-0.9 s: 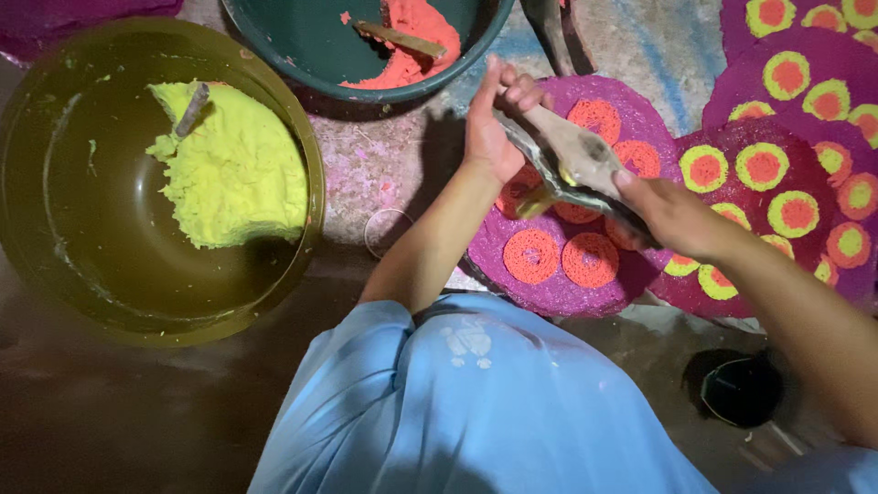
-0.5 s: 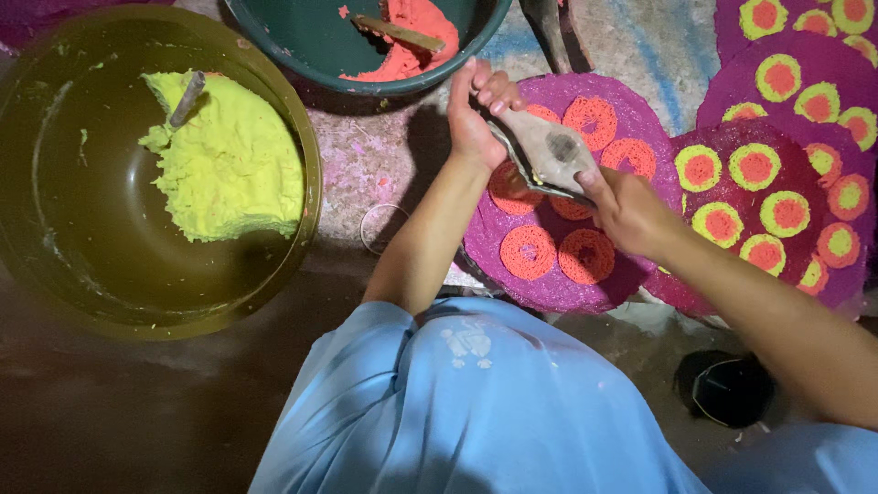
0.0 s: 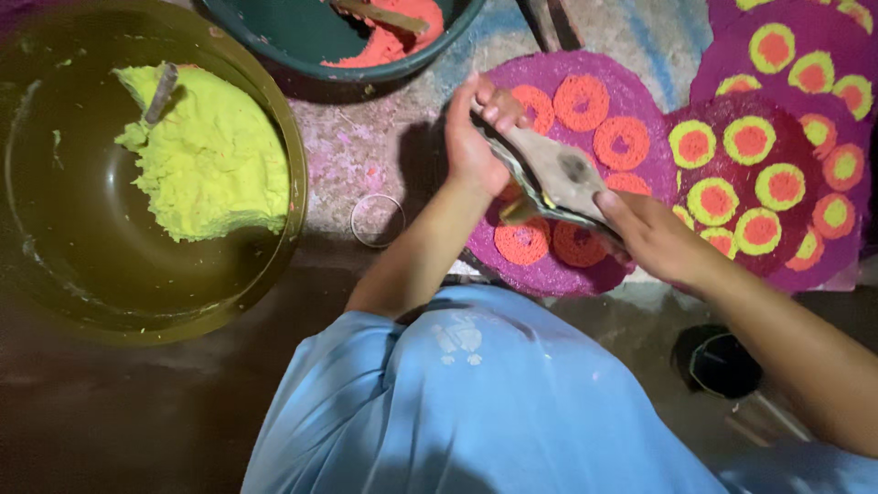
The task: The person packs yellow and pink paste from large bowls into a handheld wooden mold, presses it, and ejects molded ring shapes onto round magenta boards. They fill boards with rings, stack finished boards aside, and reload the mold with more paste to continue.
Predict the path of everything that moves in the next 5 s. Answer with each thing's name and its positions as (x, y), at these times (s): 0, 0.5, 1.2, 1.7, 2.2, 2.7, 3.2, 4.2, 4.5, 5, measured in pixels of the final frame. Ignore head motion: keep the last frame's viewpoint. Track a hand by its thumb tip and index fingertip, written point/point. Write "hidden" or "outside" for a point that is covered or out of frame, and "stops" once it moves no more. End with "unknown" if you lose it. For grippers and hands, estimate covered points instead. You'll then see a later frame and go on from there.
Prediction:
wooden press mold: (560, 176) (561, 217) (577, 207) (492, 240) (310, 351) (41, 217) (56, 272) (10, 239) (20, 245) (25, 248)
olive green bowl: (140, 172) (140, 172) (140, 172) (140, 172) (140, 172) (140, 172) (138, 134) (90, 128) stops
lump of yellow paste: (213, 156) (213, 156) (213, 156) (213, 156) (213, 156) (213, 156) (213, 156) (213, 156) (200, 179) (244, 169)
gray-brown paste stick: (160, 93) (160, 93) (160, 93) (160, 93) (160, 93) (160, 93) (160, 93) (132, 95) (85, 164) outside
left hand: (471, 77)/(478, 105) (484, 123)/(489, 147) (500, 189)/(520, 178) (512, 278)/(548, 206) (296, 307)/(314, 291) (84, 269)/(124, 233) (110, 267)/(41, 266) (62, 242)/(16, 232) (72, 238)/outside (73, 233)/(3, 232)
right hand: (602, 195)/(603, 236) (599, 237)/(598, 240) (621, 235)/(602, 236) (548, 298)/(567, 247) (338, 326)/(368, 290) (57, 63)/outside (307, 107)/(273, 110) (256, 76)/(254, 57) (274, 118)/(283, 116) (134, 51)/(181, 97)

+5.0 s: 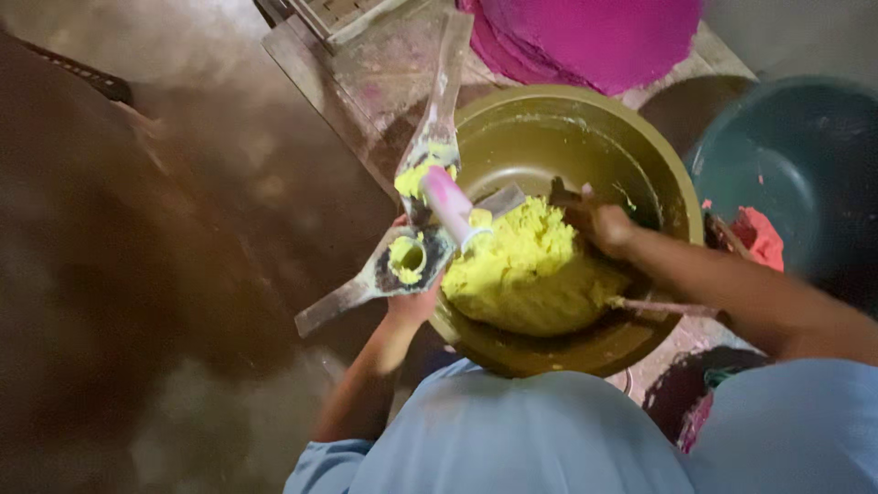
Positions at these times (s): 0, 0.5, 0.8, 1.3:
wooden press mold: (418, 236) (409, 221) (411, 218) (417, 238)
lump of yellow paste: (528, 268) (526, 287) (509, 291) (539, 278)
left hand: (450, 252)/(422, 218) (433, 240)/(415, 209) (435, 241)/(417, 210) (445, 254)/(432, 227)
right hand: (583, 175)/(550, 199) (495, 264)/(475, 260) (547, 297)/(522, 288) (464, 310)/(445, 266)

